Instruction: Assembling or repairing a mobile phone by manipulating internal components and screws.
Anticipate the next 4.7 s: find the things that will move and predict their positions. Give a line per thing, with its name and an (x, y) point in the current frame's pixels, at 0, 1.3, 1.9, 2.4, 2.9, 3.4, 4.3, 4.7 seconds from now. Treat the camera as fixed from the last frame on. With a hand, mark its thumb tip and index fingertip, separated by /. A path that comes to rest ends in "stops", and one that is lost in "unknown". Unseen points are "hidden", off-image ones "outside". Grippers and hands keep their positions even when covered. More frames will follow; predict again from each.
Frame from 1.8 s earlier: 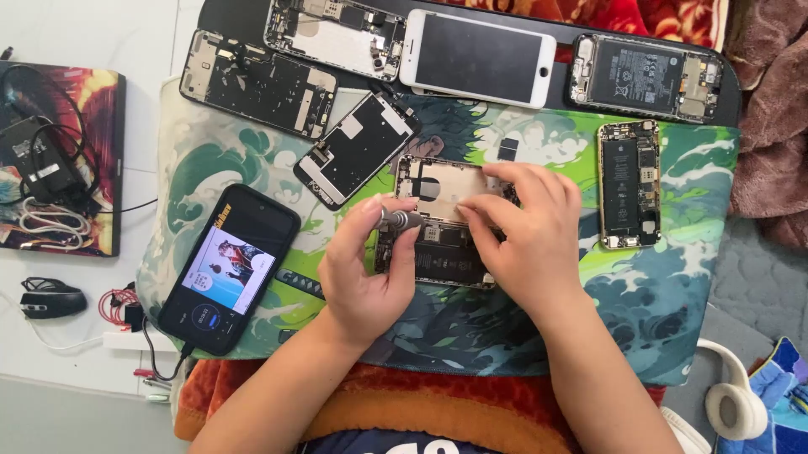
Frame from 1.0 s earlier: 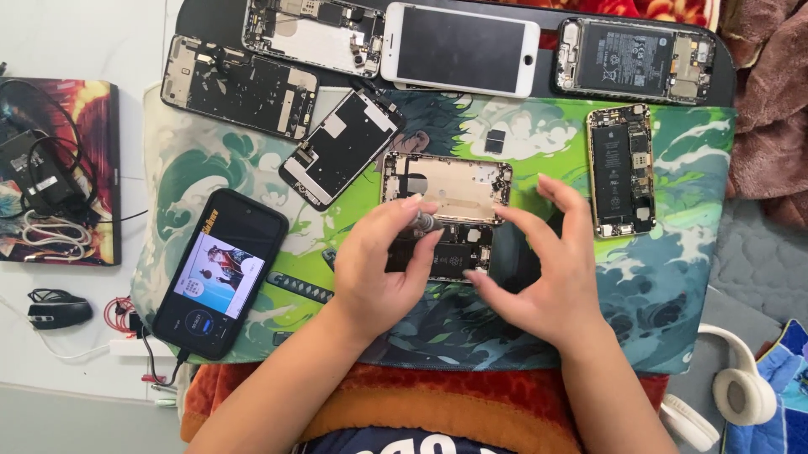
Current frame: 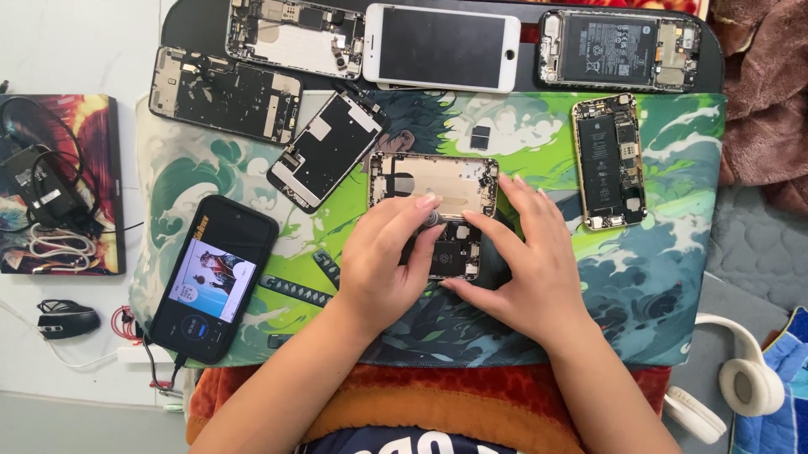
grey metal precision screwdriver: (431, 218) (448, 230) (439, 220) (402, 231) (368, 227) (369, 221) (471, 237) (472, 236)
left hand: (435, 225)/(429, 200) (436, 259)/(461, 226) (439, 228)/(437, 203) (417, 239)/(379, 217) (390, 237)/(335, 218) (393, 226)/(340, 204) (476, 245)/(474, 212) (478, 244)/(477, 213)
right hand: (451, 281)/(466, 212) (453, 276)/(467, 213) (449, 279)/(466, 212) (436, 244)/(439, 229) (426, 213)/(426, 202) (465, 209)/(462, 208) (460, 276)/(471, 219) (463, 276)/(473, 219)

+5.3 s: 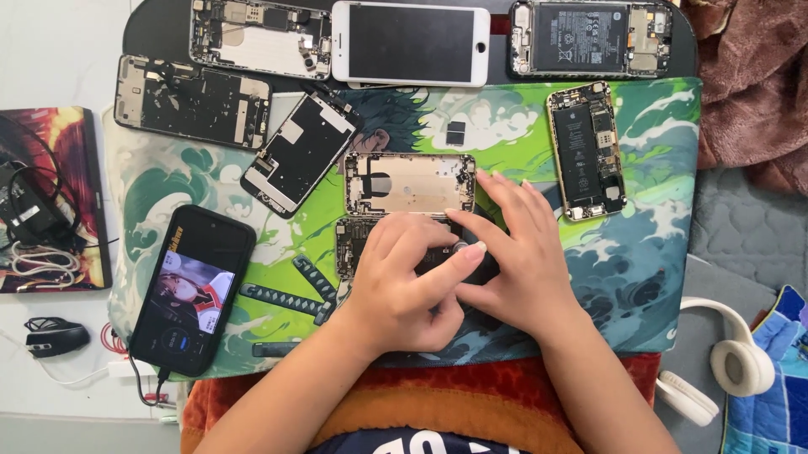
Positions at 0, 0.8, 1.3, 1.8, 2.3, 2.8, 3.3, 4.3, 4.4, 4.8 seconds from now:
grey metal precision screwdriver: (460, 250) (456, 246) (458, 247) (460, 247) (431, 232) (435, 231) (434, 231) (462, 246) (458, 244) (434, 231)
left hand: (446, 276)/(489, 248) (450, 271)/(486, 241) (449, 268)/(487, 235) (454, 275)/(490, 244) (444, 242)/(423, 203) (448, 241)/(433, 202) (446, 239)/(429, 203) (450, 275)/(490, 250) (449, 263)/(489, 243) (441, 241)/(423, 205)
right hand: (439, 272)/(449, 211) (437, 271)/(449, 212) (438, 270)/(454, 214) (443, 269)/(448, 210) (443, 259)/(452, 228) (454, 244)/(458, 242) (441, 273)/(456, 224) (439, 268)/(449, 212) (439, 269)/(451, 212) (445, 257)/(455, 225)

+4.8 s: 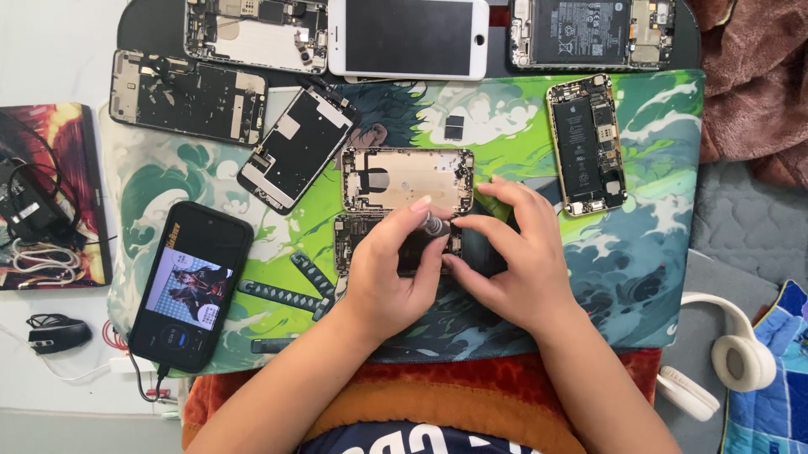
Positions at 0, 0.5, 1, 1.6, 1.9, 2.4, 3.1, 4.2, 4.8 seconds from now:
grey metal precision screwdriver: (434, 226) (370, 215) (339, 213) (379, 218) (439, 239) (448, 239) (462, 265) (460, 268) (453, 267)
left hand: (442, 236)/(423, 199) (389, 230)/(328, 196) (360, 223)/(286, 193) (397, 227)/(340, 189) (441, 252)/(433, 222) (450, 253)/(446, 222) (446, 294)/(483, 272) (445, 270)/(474, 268) (446, 290)/(465, 266)
right hand: (446, 253)/(456, 220) (452, 235)/(455, 235) (410, 189)/(415, 192) (442, 263)/(458, 211) (445, 268)/(450, 206) (451, 269)/(452, 207) (437, 268)/(451, 207) (441, 267)/(450, 209) (451, 267)/(450, 211)

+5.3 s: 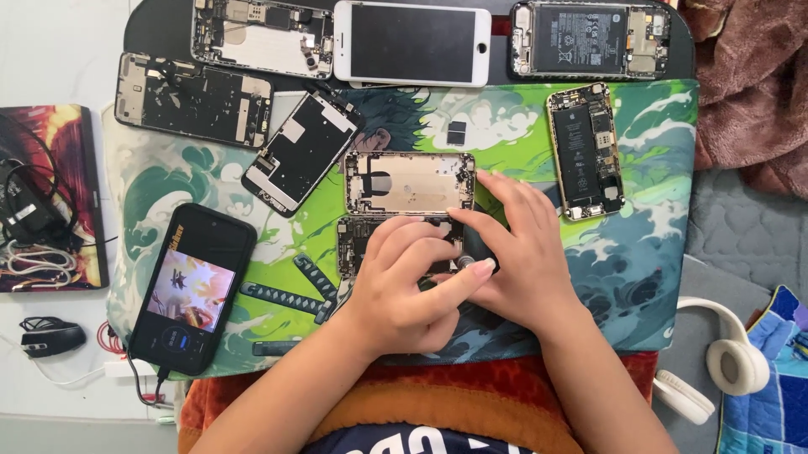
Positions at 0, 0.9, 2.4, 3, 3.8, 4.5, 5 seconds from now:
grey metal precision screwdriver: (465, 262) (425, 245) (445, 235) (451, 233) (472, 253) (470, 243) (462, 240)
left hand: (450, 282)/(487, 264) (440, 247)/(406, 227) (457, 242)/(440, 215) (457, 240)/(450, 215) (462, 272)/(505, 255) (444, 270)/(499, 240) (451, 267)/(498, 233)
right hand: (447, 269)/(451, 212) (453, 240)/(454, 240) (444, 269)/(452, 213) (449, 268)/(455, 213) (444, 263)/(453, 211) (446, 265)/(453, 210) (440, 269)/(456, 212)

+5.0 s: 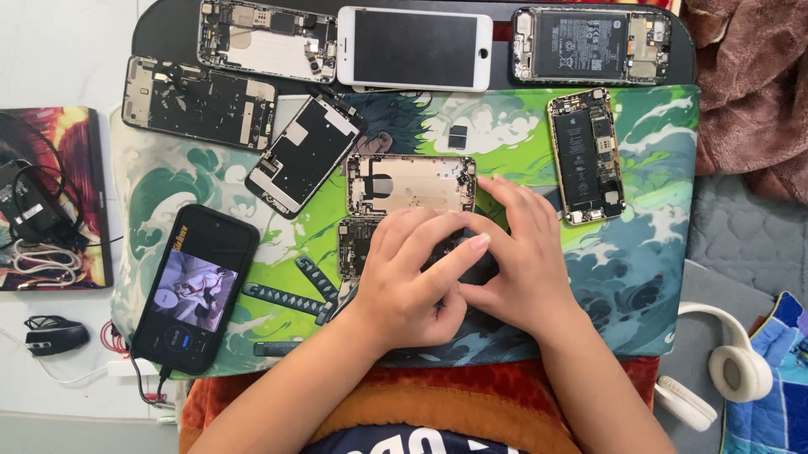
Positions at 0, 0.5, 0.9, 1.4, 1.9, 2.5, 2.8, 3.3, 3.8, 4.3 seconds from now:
grey metal precision screwdriver: (462, 242) (441, 243) (419, 239) (316, 242) (337, 237) (446, 250) (447, 250) (460, 278) (455, 267) (462, 265)
left hand: (451, 269)/(497, 236) (452, 249)/(443, 223) (429, 242)/(400, 218) (341, 247)/(263, 232) (359, 243)/(297, 220) (454, 254)/(454, 228) (455, 254)/(454, 227) (445, 294)/(486, 281) (438, 290)/(479, 266) (438, 297)/(492, 265)
right hand: (440, 272)/(456, 215) (445, 266)/(454, 220) (455, 240)/(456, 241) (409, 211)/(409, 213) (440, 213)/(438, 215) (445, 270)/(447, 217) (446, 272)/(448, 217) (436, 268)/(447, 215) stops

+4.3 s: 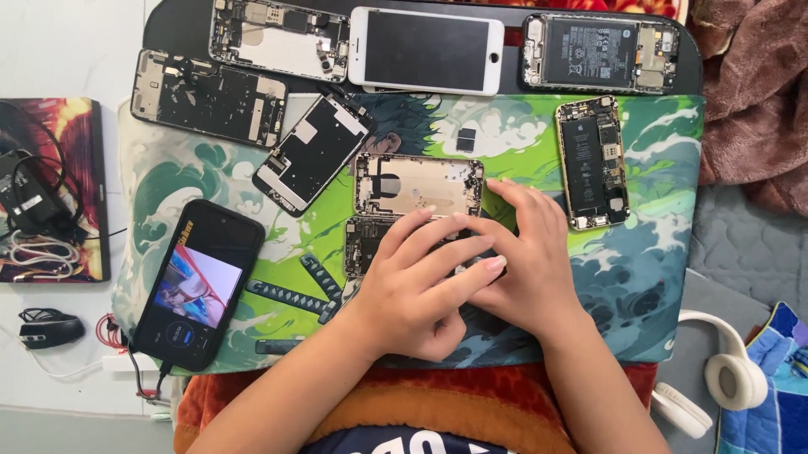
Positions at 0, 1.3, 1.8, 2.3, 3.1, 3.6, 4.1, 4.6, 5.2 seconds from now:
grey metal precision screwdriver: (477, 264) (374, 236) (374, 207) (387, 203) (357, 203) (361, 209) (447, 246) (455, 245) hidden
left hand: (451, 295)/(509, 263) (391, 244)/(337, 224) (385, 214)/(356, 183) (398, 212)/(372, 179) (376, 212)/(328, 180) (380, 217)/(333, 184) (458, 255)/(456, 221) (454, 250)/(463, 223) (445, 284)/(490, 255)
right hand: (450, 265)/(459, 217) (436, 223)/(438, 225) (411, 199)/(418, 202) (416, 199)/(420, 200) (413, 199)/(416, 203) (453, 200)/(451, 205) (448, 277)/(462, 219) stops

